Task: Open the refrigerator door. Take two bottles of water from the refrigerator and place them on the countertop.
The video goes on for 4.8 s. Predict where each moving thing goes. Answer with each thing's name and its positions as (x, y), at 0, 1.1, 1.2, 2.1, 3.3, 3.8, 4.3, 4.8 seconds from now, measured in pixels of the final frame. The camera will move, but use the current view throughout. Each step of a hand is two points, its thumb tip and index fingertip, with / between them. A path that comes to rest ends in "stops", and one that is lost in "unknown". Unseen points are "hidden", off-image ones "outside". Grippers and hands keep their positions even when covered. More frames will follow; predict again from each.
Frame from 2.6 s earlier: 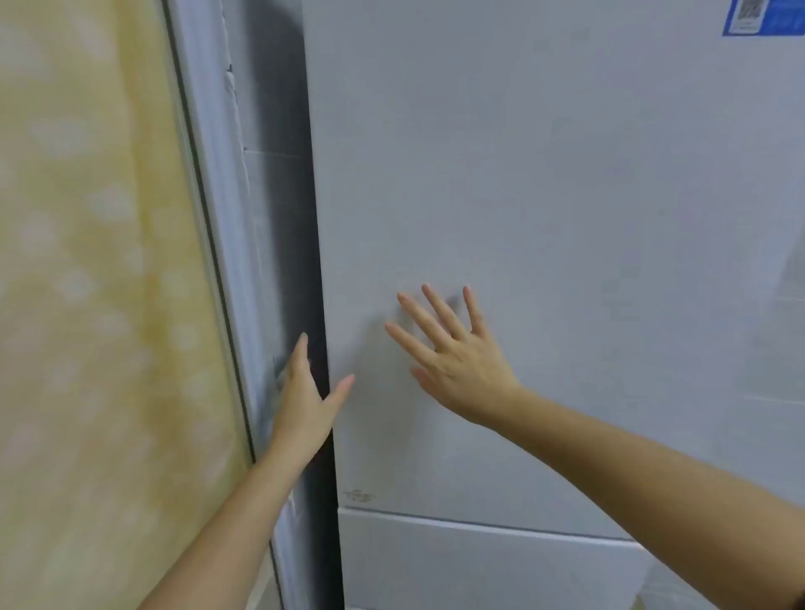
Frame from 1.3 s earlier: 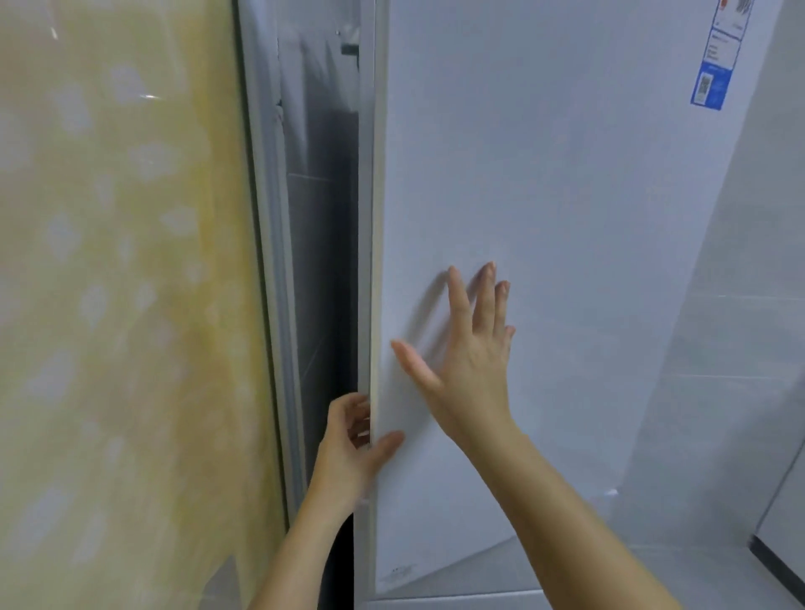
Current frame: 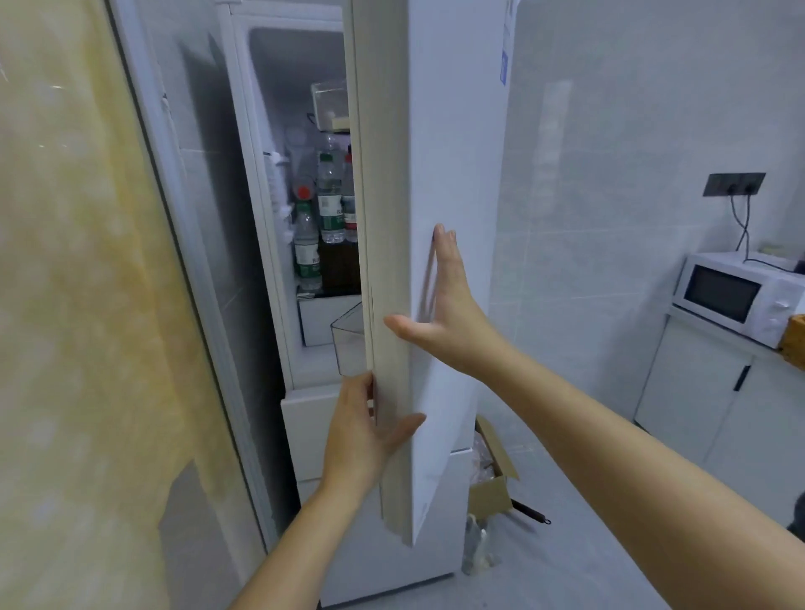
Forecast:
white refrigerator door: (434, 252) (596, 236) (604, 235) (596, 213) (460, 243) stops
left hand: (422, 411)/(386, 376) (713, 396)/(684, 401) (730, 389)/(702, 393) (758, 409)/(751, 364) (770, 430)/(747, 368) (518, 467)/(476, 402) (370, 370)/(346, 325) (344, 281)/(322, 248)
right hand: (387, 316)/(441, 228) (750, 308)/(746, 320) (763, 302)/(772, 322) (796, 275)/outside outside (589, 431)/(585, 384) (439, 355)/(440, 318) (372, 257)/(375, 229)

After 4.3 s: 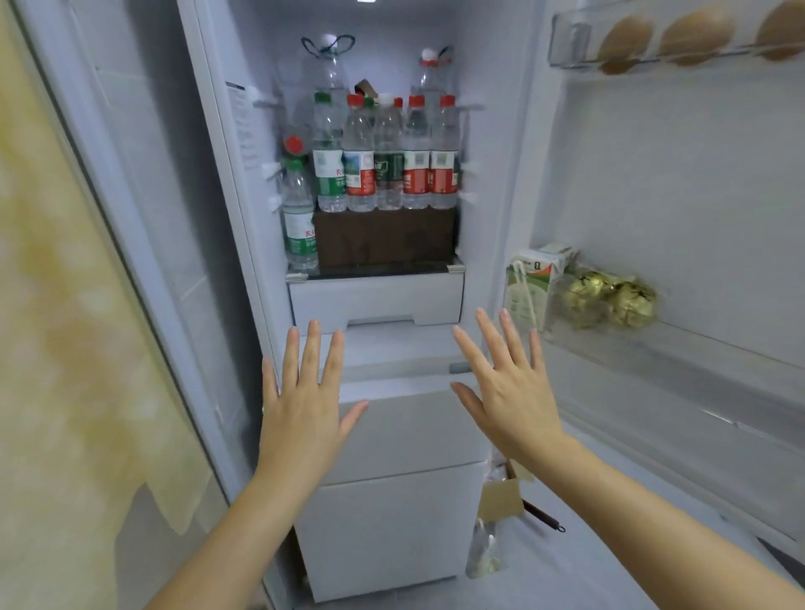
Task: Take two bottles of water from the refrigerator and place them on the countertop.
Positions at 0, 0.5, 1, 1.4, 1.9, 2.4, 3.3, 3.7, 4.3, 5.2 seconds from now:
green-capped water bottle: (298, 218) (298, 218) (298, 218) (306, 217) (321, 189) (366, 195) (365, 198) (366, 192) (393, 223) (394, 224)
red-capped water bottle: (294, 145) (294, 145) (294, 145) (294, 145) (294, 145) (294, 145) (306, 134) (305, 123) (322, 227) (341, 222)
left hand: (361, 401)/(329, 336) (338, 265)/(310, 222) (311, 183)/(287, 150) (295, 171)/(285, 164) (321, 137)/(314, 121) (302, 153)/(290, 120) (289, 146)/(294, 131) (295, 114)/(296, 95) (328, 179)/(327, 174) (361, 237)/(335, 224)
right hand: (457, 382)/(461, 329) (375, 235)/(380, 198) (343, 214)/(344, 182) (345, 217)/(345, 187) (310, 230)/(314, 191) (348, 219)/(367, 193) (349, 221)/(368, 196) (348, 216)/(369, 190) (375, 245)/(396, 221) (373, 249)/(394, 228)

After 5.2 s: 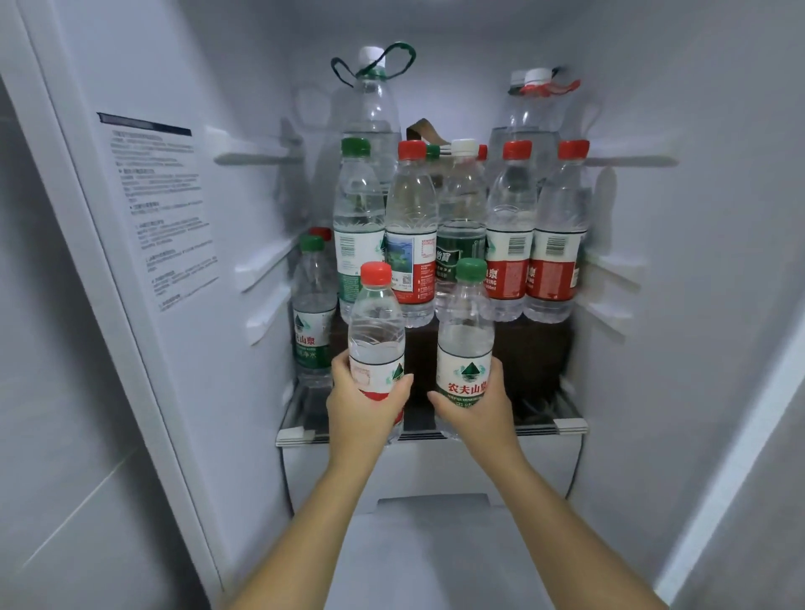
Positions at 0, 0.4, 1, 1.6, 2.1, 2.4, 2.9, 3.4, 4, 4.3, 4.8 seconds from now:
green-capped water bottle: (465, 350) (468, 355) (465, 515) hidden hidden hidden hidden hidden hidden hidden hidden
red-capped water bottle: (376, 350) (367, 350) (315, 552) hidden hidden hidden hidden hidden hidden hidden hidden
left hand: (409, 378)/(365, 351) (403, 397)/(370, 374) outside/(325, 550) unknown
right hand: (429, 395)/(465, 355) (433, 407)/(467, 372) (418, 584)/(424, 507) unknown

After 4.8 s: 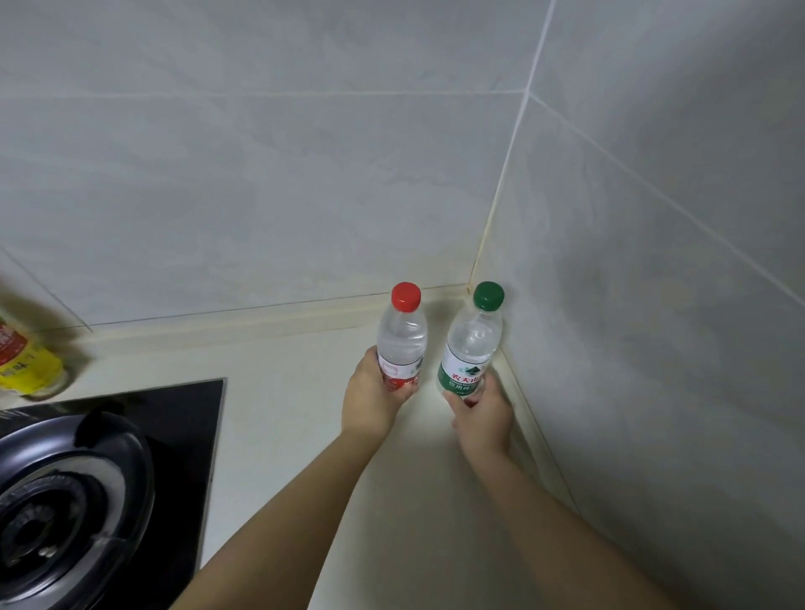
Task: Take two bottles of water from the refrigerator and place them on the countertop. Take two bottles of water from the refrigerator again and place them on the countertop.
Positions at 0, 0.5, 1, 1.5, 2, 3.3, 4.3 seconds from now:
green-capped water bottle: (472, 343) (463, 292) (462, 282) (459, 283) (459, 283) hidden hidden
red-capped water bottle: (401, 340) (420, 284) (421, 282) (418, 285) (418, 285) hidden hidden
left hand: (419, 380)/(392, 358) (428, 329)/(408, 310) (426, 331)/(405, 313) (420, 361)/(393, 335) (362, 499)/(334, 416) unknown
right hand: (445, 393)/(465, 381) (442, 343)/(457, 339) (445, 339)/(451, 342) (437, 372)/(457, 344) (436, 512)/(453, 446) unknown

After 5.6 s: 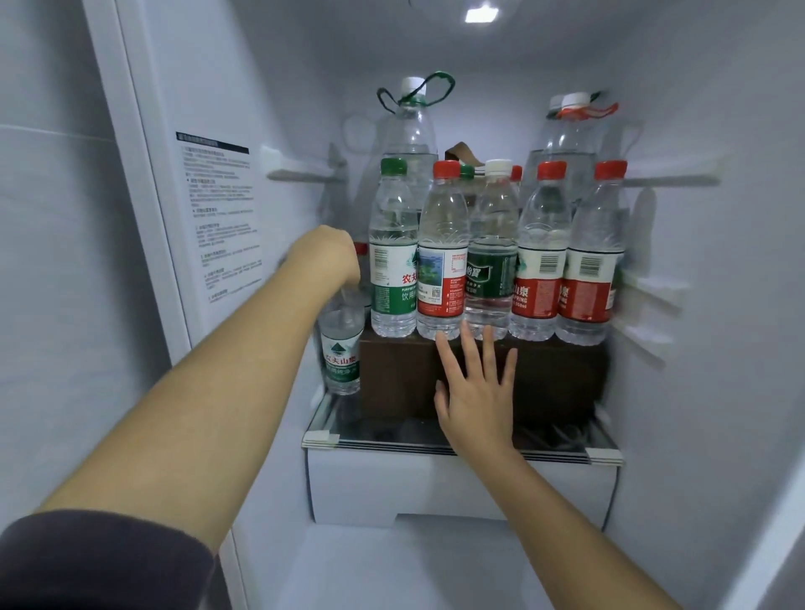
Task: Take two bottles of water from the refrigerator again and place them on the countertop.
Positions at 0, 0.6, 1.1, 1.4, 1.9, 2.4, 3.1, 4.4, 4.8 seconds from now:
green-capped water bottle: (341, 330) (394, 338) (526, 369) (527, 366) (525, 368) (526, 364) (528, 363) (529, 367) (531, 371)
red-capped water bottle: (362, 270) (362, 270) (362, 270) (362, 270) (359, 313) (361, 322) (342, 345) (426, 354) (417, 350)
left hand: (349, 288)/(336, 276) (414, 221)/(385, 228) (409, 273)/(397, 289) (355, 277)/(353, 270) (364, 295)/(362, 257) (351, 279)/(348, 255) (334, 249)/(317, 246) (461, 381)/(417, 348) (455, 402)/(419, 365)
right hand: (440, 386)/(444, 336) (423, 342)/(418, 317) (489, 385)/(529, 362) (495, 378)/(534, 357) (493, 381)/(529, 358) (494, 379)/(533, 355) (494, 379)/(531, 357) (491, 393)/(531, 366) (488, 401)/(529, 373)

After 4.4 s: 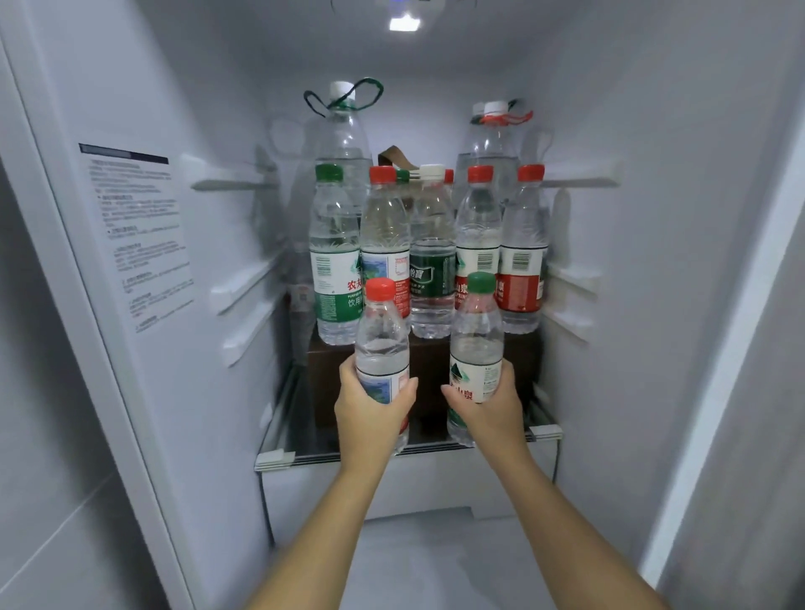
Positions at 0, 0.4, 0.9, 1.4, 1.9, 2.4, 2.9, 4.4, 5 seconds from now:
green-capped water bottle: (475, 358) (475, 361) (415, 452) hidden hidden hidden hidden hidden hidden
red-capped water bottle: (382, 362) (377, 360) (314, 555) hidden hidden hidden hidden hidden hidden
left hand: (414, 380)/(368, 353) (411, 401)/(372, 370) (361, 534)/(295, 511) unknown
right hand: (443, 388)/(477, 358) (441, 396)/(475, 365) (388, 529)/(411, 469) unknown

